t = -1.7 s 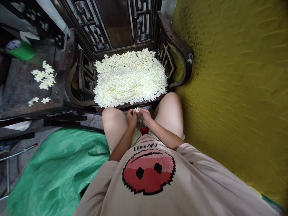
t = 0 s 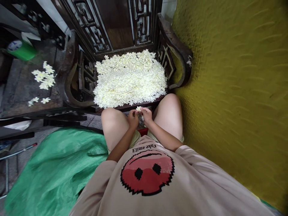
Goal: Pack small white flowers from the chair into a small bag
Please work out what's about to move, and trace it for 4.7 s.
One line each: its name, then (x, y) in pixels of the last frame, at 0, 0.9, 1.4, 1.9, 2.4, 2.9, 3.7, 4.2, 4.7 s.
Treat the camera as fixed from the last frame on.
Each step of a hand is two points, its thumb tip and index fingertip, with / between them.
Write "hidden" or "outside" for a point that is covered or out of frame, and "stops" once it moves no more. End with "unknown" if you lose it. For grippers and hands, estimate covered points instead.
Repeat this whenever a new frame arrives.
small white flower: hidden hidden (129, 107) (131, 107) (132, 108) (131, 108) (124, 103) hidden hidden
left hand: (136, 111)/(137, 112) (133, 112)/(134, 113) (127, 108)/(128, 110) (130, 108)/(130, 110) (131, 109)/(131, 110) (132, 109)/(131, 110) (127, 106)/(126, 102) (137, 112)/(138, 109) (137, 109)/(137, 110)

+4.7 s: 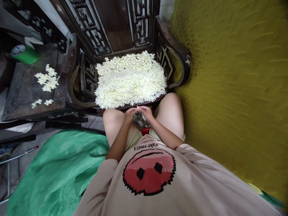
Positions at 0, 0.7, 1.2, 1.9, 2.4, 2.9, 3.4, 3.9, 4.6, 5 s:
small white flower: hidden hidden hidden hidden hidden hidden hidden hidden (117, 95) (111, 92)
left hand: (138, 109)/(138, 109) (137, 108)/(137, 110) (134, 110)/(135, 111) (134, 109)/(134, 111) (138, 108)/(136, 109) (136, 110)/(136, 107) (135, 110)/(136, 111) (137, 111)/(138, 111) (118, 94)/(117, 95) (116, 94)/(109, 90)

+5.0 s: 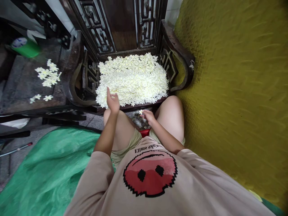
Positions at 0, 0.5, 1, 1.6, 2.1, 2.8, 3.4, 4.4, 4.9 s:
left hand: (119, 94)/(112, 89) (144, 116)/(145, 113) (142, 116)/(142, 113) (141, 114)/(139, 113) stops

